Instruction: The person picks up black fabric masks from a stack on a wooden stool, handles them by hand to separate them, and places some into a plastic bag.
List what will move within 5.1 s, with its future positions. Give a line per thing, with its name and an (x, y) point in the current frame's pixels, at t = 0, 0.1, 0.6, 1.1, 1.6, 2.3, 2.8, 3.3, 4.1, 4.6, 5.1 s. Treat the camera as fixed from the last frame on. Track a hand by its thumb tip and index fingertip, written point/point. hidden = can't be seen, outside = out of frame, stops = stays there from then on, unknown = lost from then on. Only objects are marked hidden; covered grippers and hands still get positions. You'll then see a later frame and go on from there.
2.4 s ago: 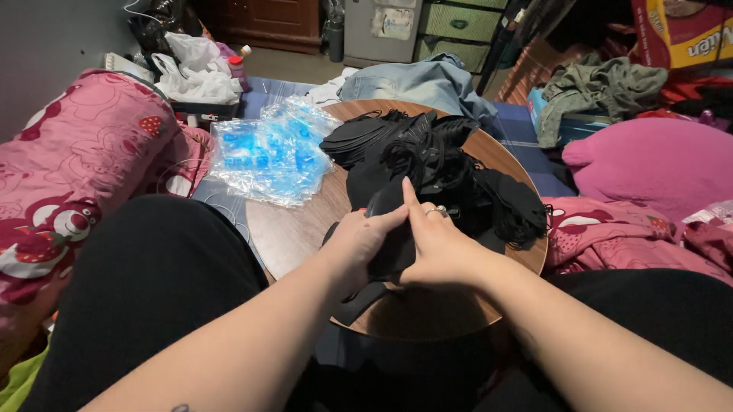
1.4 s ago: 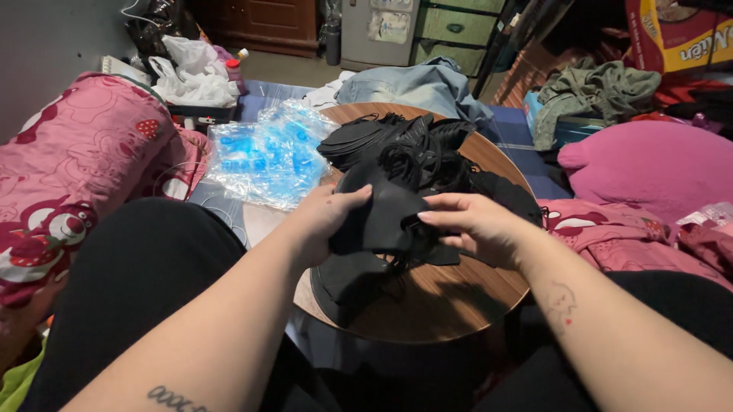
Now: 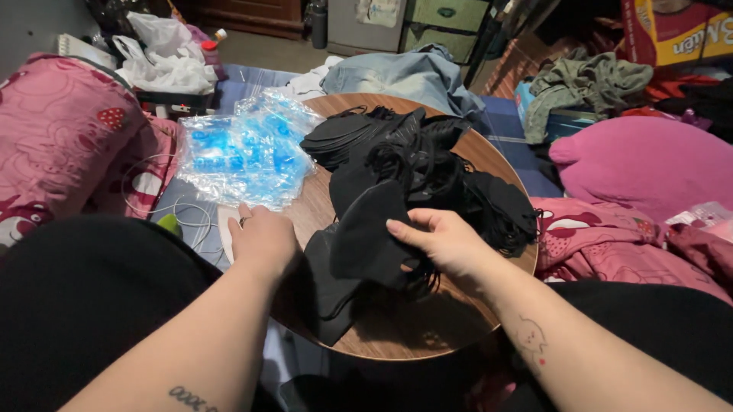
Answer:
stack of black masks: (376, 238) (376, 236) (375, 238) (374, 241) (378, 244) (376, 248) (378, 251) (376, 253) (354, 262) stops
pile of clear and blue plastic bags: (244, 154) (244, 154) (244, 154) (250, 179) (253, 191) (251, 193) (253, 193) (252, 191) (262, 191) (271, 190) (279, 198)
left hand: (285, 236)/(278, 238) (282, 235)/(278, 237) (294, 236)/(282, 231) (317, 239)/(316, 248) (282, 230)/(277, 229) (278, 241)/(262, 240) (292, 236)/(265, 234) (268, 236)/(268, 236) (287, 216)/(288, 191) (303, 207)/(284, 222) (279, 176)/(284, 183)
right hand: (385, 226)/(387, 230) (385, 223)/(387, 227) (384, 224)/(387, 233) (380, 227)/(385, 232) (383, 233)/(388, 237) (381, 237)/(384, 241) (382, 239)/(386, 245) (380, 242)/(384, 247) (369, 265)/(367, 252) (369, 264)/(363, 245) (370, 263)/(365, 244)

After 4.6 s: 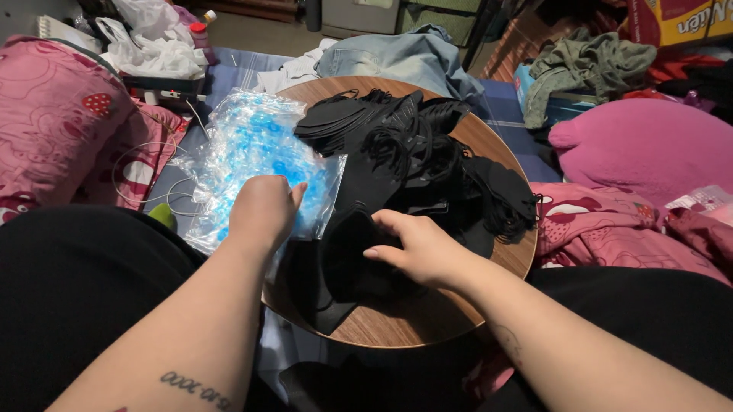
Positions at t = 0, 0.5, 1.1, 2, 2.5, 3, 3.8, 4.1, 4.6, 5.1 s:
stack of black masks: (353, 252) (356, 251) (355, 224) (354, 240) (354, 241) (347, 234) (364, 226) (368, 223) (402, 173) (388, 199)
clear plastic bag with blue print: hidden hidden hidden (308, 234) (311, 237) (327, 214) (362, 187) (360, 192) (353, 154) (359, 156)
pile of clear and blue plastic bags: (266, 172) (274, 180) (240, 168) stops
left hand: (301, 192)/(281, 207) (276, 159)/(280, 166) (280, 126)/(269, 138) (337, 204)/(331, 204) (374, 177)/(345, 215) (346, 180)/(333, 186) (219, 183)/(204, 177) (231, 174)/(218, 165) (321, 195)/(322, 171) (336, 154)/(337, 164)
right hand: (368, 251)/(362, 231) (370, 250)/(365, 230) (367, 228)/(363, 202) (372, 244)/(359, 226) (373, 242)/(362, 229) (369, 231)/(355, 227) (390, 223)/(371, 211) (397, 218)/(379, 207) (418, 179)/(421, 158) (398, 209)/(396, 183)

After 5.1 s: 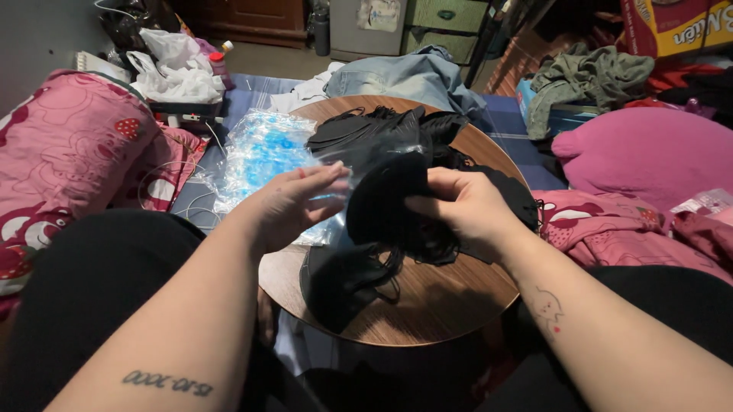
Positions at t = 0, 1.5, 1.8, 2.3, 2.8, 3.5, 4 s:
stack of black masks: (392, 204) (406, 251) (412, 238) (413, 238) (389, 214) (396, 222) (393, 237)
clear plastic bag with blue print: (364, 166) (367, 192) (368, 190) (370, 191) (390, 208) (402, 219) (405, 231)
left hand: (343, 163)/(345, 174) (378, 205)/(386, 195) (390, 214)/(400, 204) (407, 210)/(409, 215) (460, 246)/(455, 242) (361, 183)/(358, 207) (403, 212)/(395, 217)
right hand: (400, 212)/(398, 189) (406, 238)/(388, 218) (410, 217)/(399, 225) (416, 202)/(409, 220) (405, 223)/(412, 208) (402, 201)/(404, 199) (399, 218)/(406, 216)

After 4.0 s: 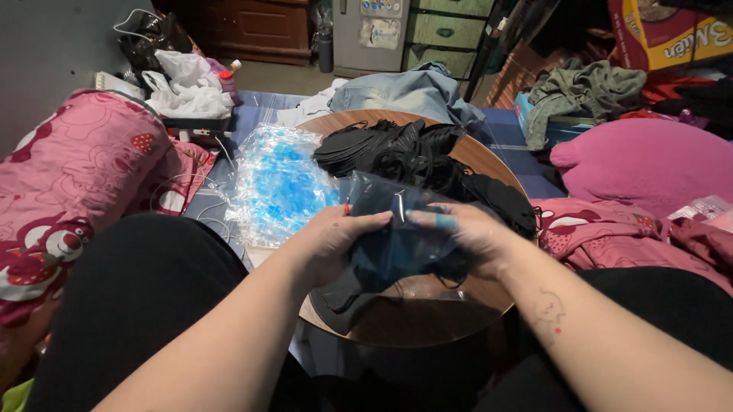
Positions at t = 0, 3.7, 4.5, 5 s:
left hand: (404, 213)/(397, 220) (364, 222)/(369, 238) (353, 226)/(360, 235) (321, 227)/(335, 221)

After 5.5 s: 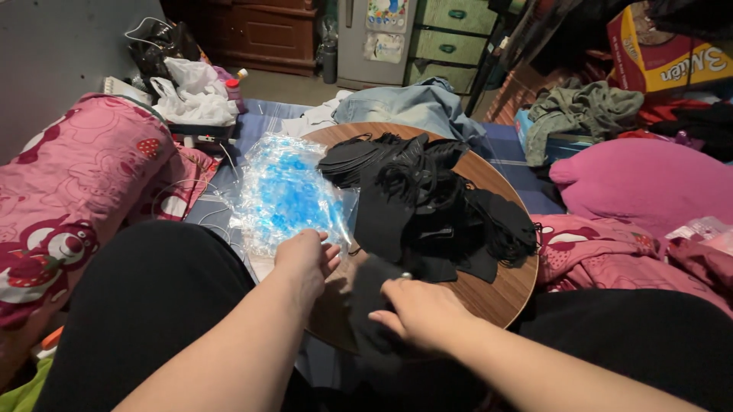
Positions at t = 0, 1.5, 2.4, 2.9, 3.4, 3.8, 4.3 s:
small pile of black masks: (381, 309) (392, 314) (397, 323) stops
black fabric mask: hidden hidden (391, 299) (395, 293) (404, 244) (396, 259) (357, 223)
left hand: (309, 236)/(326, 236) (331, 244)/(349, 253) (381, 304)/(379, 303) (379, 293)/(371, 297) (382, 209)/(383, 229) (418, 229)/(406, 249) (354, 192)/(350, 212)
right hand: (376, 316)/(393, 303) (402, 309)/(396, 308) (407, 310)/(405, 302) (402, 294)/(402, 297) (418, 228)/(420, 221) (412, 235)/(416, 226) (473, 270)/(486, 260)

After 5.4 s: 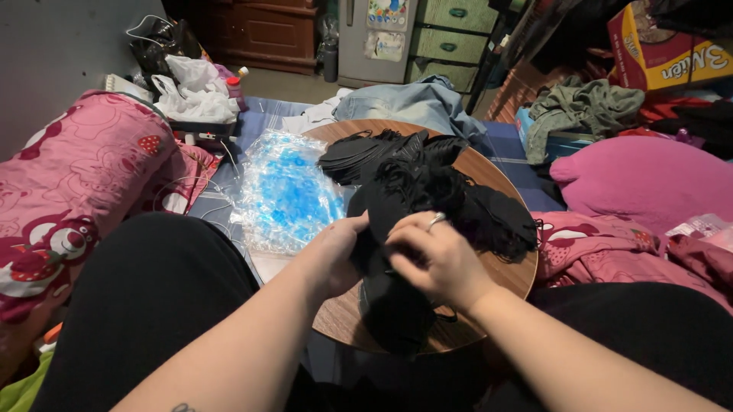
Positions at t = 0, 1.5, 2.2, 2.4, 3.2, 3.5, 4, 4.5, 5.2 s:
black fabric mask: (369, 246) (395, 258) (365, 218) (364, 218) (350, 217) (380, 237) (399, 255) (407, 260) (374, 225)
black fabric mask: (392, 229) (404, 247) (371, 220) (371, 221) (356, 218) (383, 232) (398, 246) (411, 260) (377, 226)
black fabric mask: hidden hidden (395, 301) (397, 305) (415, 240) (418, 253) (413, 253) (414, 258) (378, 227)
left hand: (384, 200)/(389, 223) (417, 216)/(415, 224) (345, 183)/(367, 194) (345, 185)/(369, 196) (343, 186)/(346, 198) (404, 218)/(399, 222) (386, 191)/(415, 228) (435, 228)/(428, 232) (371, 189)/(370, 195)
right hand: (390, 252)/(392, 242) (411, 220)/(418, 209) (413, 351)/(378, 282) (433, 366)/(381, 291) (437, 216)/(437, 215) (429, 207)/(429, 202) (413, 218)/(421, 213) (415, 221)/(425, 220) (426, 226)/(426, 226)

